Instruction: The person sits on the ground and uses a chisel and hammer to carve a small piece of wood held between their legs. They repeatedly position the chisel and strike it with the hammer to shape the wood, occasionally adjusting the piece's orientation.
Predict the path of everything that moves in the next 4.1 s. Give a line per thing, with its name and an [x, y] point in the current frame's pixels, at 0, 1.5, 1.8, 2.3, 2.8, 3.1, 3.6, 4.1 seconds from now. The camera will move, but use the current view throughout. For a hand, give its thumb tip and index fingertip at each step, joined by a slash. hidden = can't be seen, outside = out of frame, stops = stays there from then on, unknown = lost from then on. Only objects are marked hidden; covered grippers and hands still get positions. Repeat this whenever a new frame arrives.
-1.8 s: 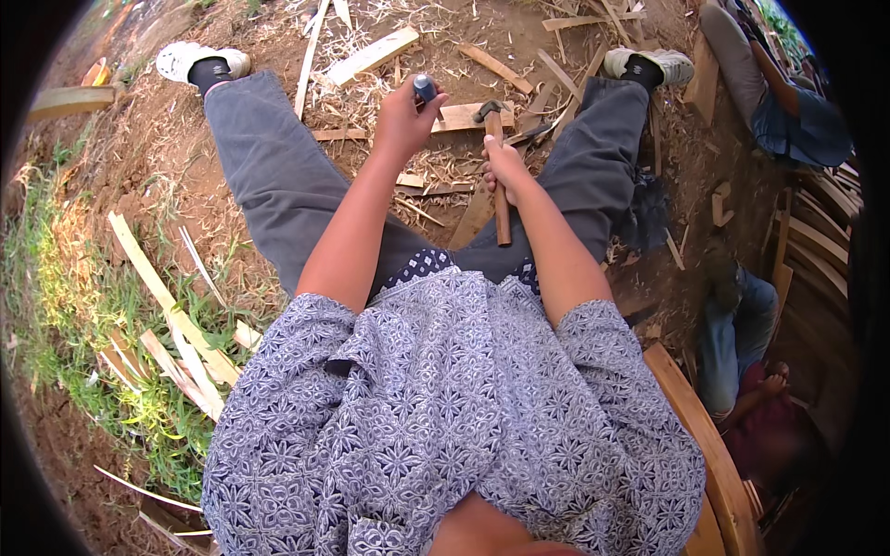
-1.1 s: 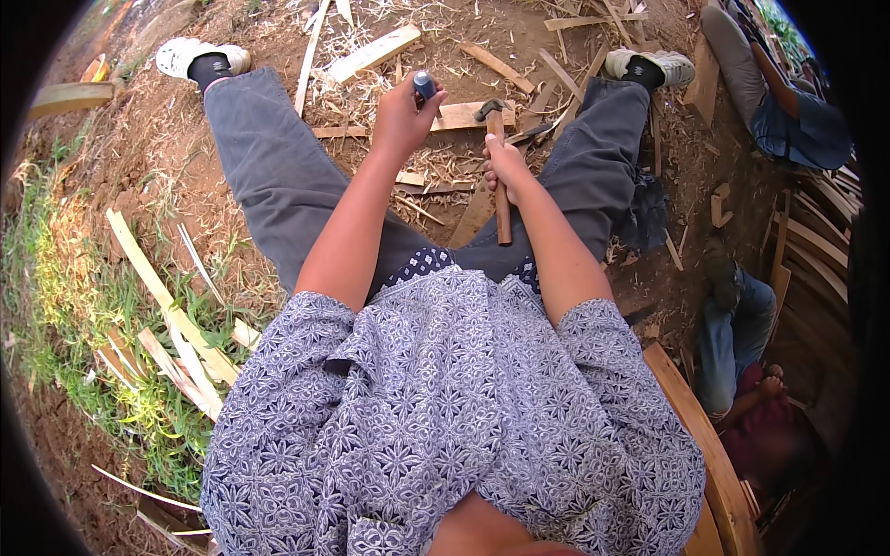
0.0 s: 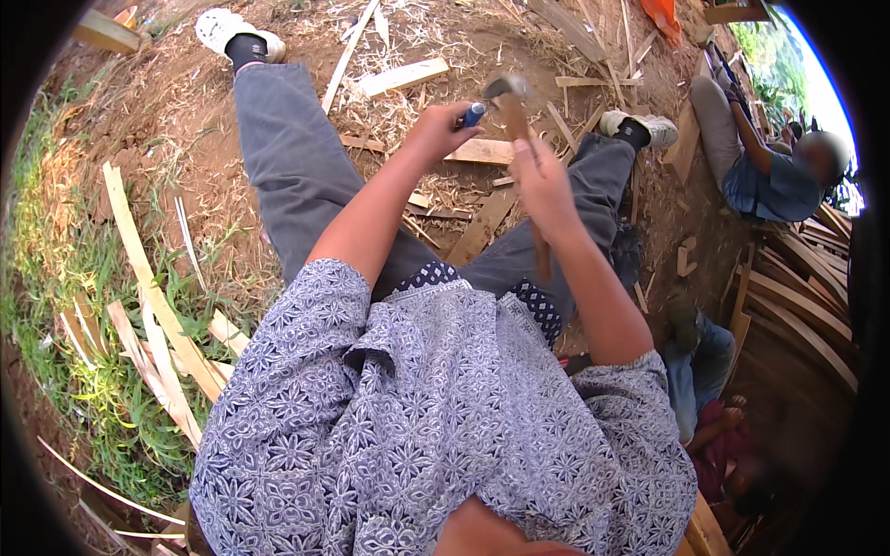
claw hammer with wooden handle: [526, 160] [583, 134] [585, 123] [552, 222] [512, 223] [508, 200] [500, 178] [515, 184]
blue-handled chisel: [466, 120] [475, 120] [468, 120] [468, 163] [471, 192] [467, 187] [393, 149] [504, 157]
short rectangular wood block: [480, 150] [480, 150] [480, 150] [480, 150] [474, 163] [468, 161] [457, 154] [463, 155]
left hand: [482, 131]/[477, 112] [489, 133]/[483, 119] [482, 132]/[476, 119] [476, 176]/[476, 161] [481, 203]/[474, 193] [477, 197]/[471, 183] [371, 133]/[370, 136] [474, 176]/[472, 164]
right hand: [525, 140]/[512, 147] [570, 134]/[551, 123] [587, 117]/[558, 117] [539, 204]/[539, 218] [507, 228]/[506, 210] [504, 223]/[509, 195] [496, 199]/[498, 177] [508, 191]/[490, 194]

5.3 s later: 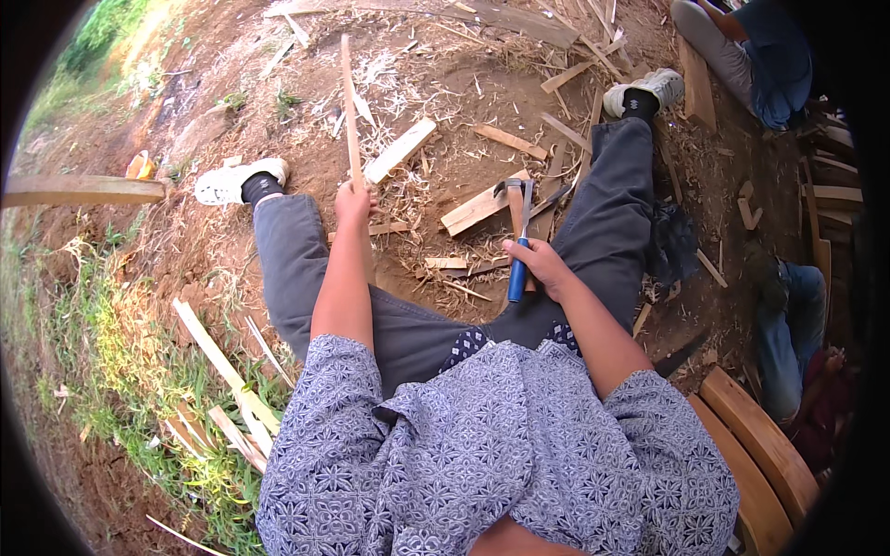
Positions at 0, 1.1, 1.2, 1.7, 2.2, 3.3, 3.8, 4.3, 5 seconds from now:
claw hammer with wooden handle: [519, 225] [523, 223] [522, 223] [520, 224] [518, 224] [552, 212] [547, 217] stops
blue-handled chisel: [521, 246] [526, 241] [525, 240] [522, 241] [522, 241] [553, 235] [546, 235] [546, 234] [555, 231]
long thin wooden strip: [353, 146] [194, 342] [171, 337] [93, 302] [312, 80] [471, 195] [433, 221] [435, 240] [363, 268]
left hand: [364, 187]/[366, 185] [298, 217]/[300, 204] [283, 223]/[285, 209] [179, 262]/[188, 254] [350, 178]/[344, 175] [458, 209]/[459, 199] [421, 232]/[427, 222] [423, 245]/[424, 234] [429, 222]/[428, 216]
right hand: [503, 244]/[510, 259] [509, 244]/[512, 246] [510, 245]/[511, 248] [507, 247]/[512, 252] [506, 247]/[510, 251] [538, 228]/[542, 241] [534, 224]/[538, 237] [533, 226]/[537, 239] [542, 221]/[543, 225]

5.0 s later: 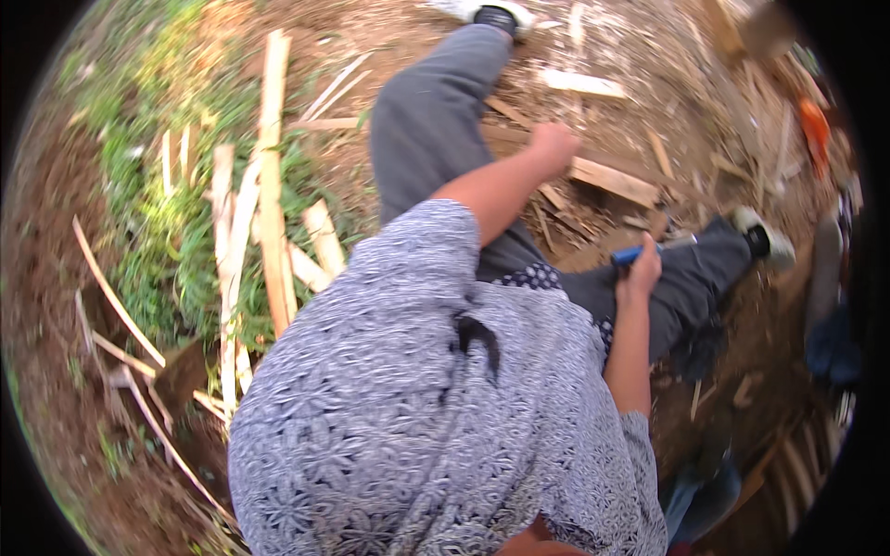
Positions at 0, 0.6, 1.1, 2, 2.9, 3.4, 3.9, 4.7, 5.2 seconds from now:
claw hammer with wooden handle: [652, 239] [653, 234] [653, 237] [657, 235] [657, 232] [651, 220] [641, 217] stops
blue-handled chisel: [648, 250] [650, 246] [645, 246] [645, 249] [647, 243] [640, 235] [630, 223] [632, 223] [634, 231]
long thin wooden strip: [489, 133] [462, 158] [535, 162] [527, 151] [520, 139] [519, 151] [526, 156] stops
left hand: [562, 152]/[564, 148] [500, 165]/[499, 152] [554, 172]/[554, 167] [550, 163]/[551, 164] [557, 163]/[558, 164] [551, 171]/[555, 165] [537, 202]/[539, 177] [559, 222]/[553, 196] [617, 226]/[629, 210]
right hand: [647, 233]/[642, 237] [650, 231]/[645, 235] [644, 231]/[639, 240] [645, 233]/[639, 241] [645, 228]/[638, 236] [632, 223]/[625, 239] [622, 211]/[615, 227] [623, 210]/[616, 226] [629, 215]/[621, 224]

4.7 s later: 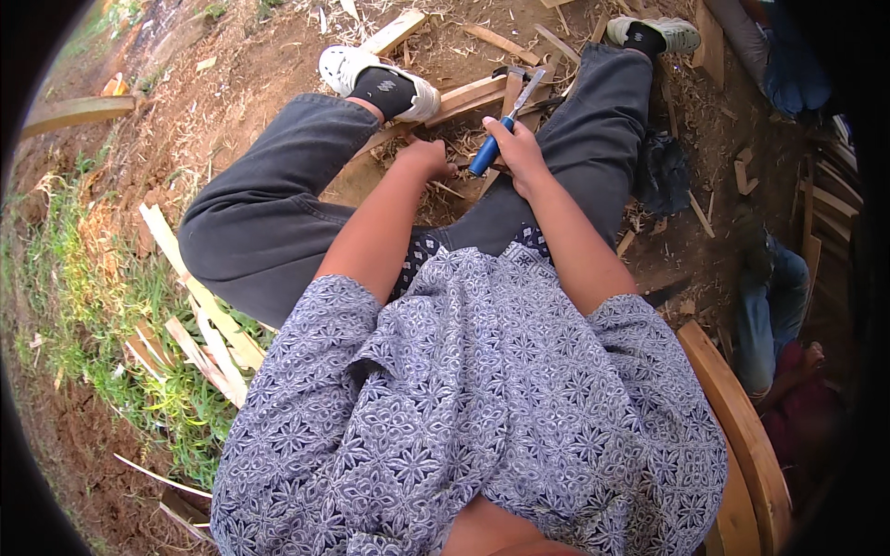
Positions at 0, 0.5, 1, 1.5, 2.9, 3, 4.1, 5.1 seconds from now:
claw hammer with wooden handle: [509, 111] [507, 113] [505, 115] [506, 118] [514, 117] [514, 116] [548, 86] [558, 58]
blue-handled chisel: [505, 124] [510, 130] [497, 131] [432, 48] [439, 71] [438, 71] [466, 61] [468, 60]
left hand: [452, 169]/[432, 151] [496, 136]/[497, 113] [483, 113]/[484, 115] [425, 41]/[423, 49] [452, 66]/[442, 62] [452, 66]/[442, 62] [486, 63]/[470, 57] [491, 63]/[473, 60]
right hand: [487, 120]/[494, 137] [493, 120]/[495, 132] [483, 119]/[490, 142] [491, 131]/[504, 112] [500, 127]/[516, 112] [501, 125]/[514, 114] [537, 94]/[533, 84] [538, 83]/[535, 72]

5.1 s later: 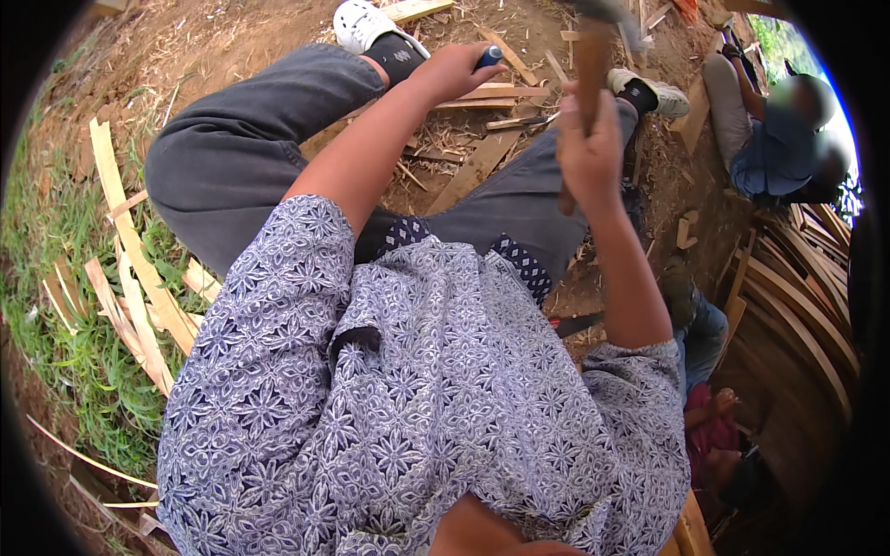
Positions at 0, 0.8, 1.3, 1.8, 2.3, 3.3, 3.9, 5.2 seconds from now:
claw hammer with wooden handle: [584, 90] [548, 116] [570, 100] [497, 135] [491, 139] stops
blue-handled chisel: [484, 61] [487, 67] [477, 62] [460, 46] [447, 35] [459, 60] stops
left hand: [506, 71]/[487, 62] [500, 76]/[480, 69] [496, 68]/[480, 62] [476, 39]/[463, 40] [464, 33]/[454, 32] [477, 59]/[464, 57] stops
right hand: [558, 105]/[556, 94] [540, 108]/[546, 100] [543, 111]/[542, 111] [487, 126]/[490, 133] [482, 130]/[489, 134] stops

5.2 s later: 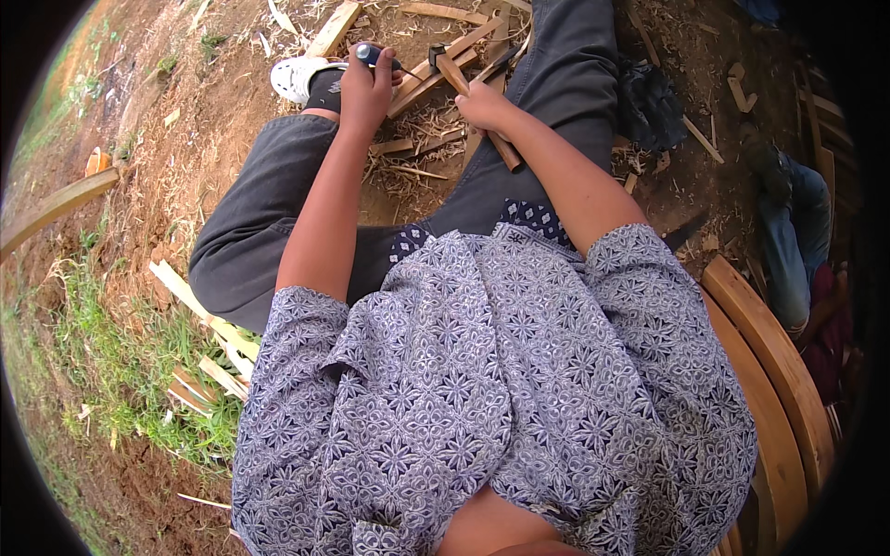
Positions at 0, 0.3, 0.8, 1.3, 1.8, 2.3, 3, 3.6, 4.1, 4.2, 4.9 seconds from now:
claw hammer with wooden handle: [473, 101] [473, 103] [477, 104] [483, 103] [479, 107] [478, 102] [460, 69] [464, 80] [460, 74] [457, 67] [465, 66]
blue-handled chisel: [384, 61] [385, 60] [392, 60] [379, 71] [379, 74] [383, 69] [407, 59] [406, 58] stops
left hand: [388, 50]/[384, 52] [396, 52]/[387, 55] [404, 52]/[398, 55] [385, 64]/[382, 64] [383, 67]/[382, 65] [394, 62]/[386, 63] [423, 51]/[406, 55] [421, 48]/[404, 50] stops
right hand: [455, 97]/[467, 97] [455, 99]/[467, 100] [459, 98]/[471, 99] [463, 98]/[474, 98] [462, 98]/[471, 100] [460, 95]/[468, 100] [452, 82]/[457, 69] [446, 82]/[453, 68] [448, 80]/[454, 66] [449, 82]/[457, 68] [464, 84]/[467, 70]

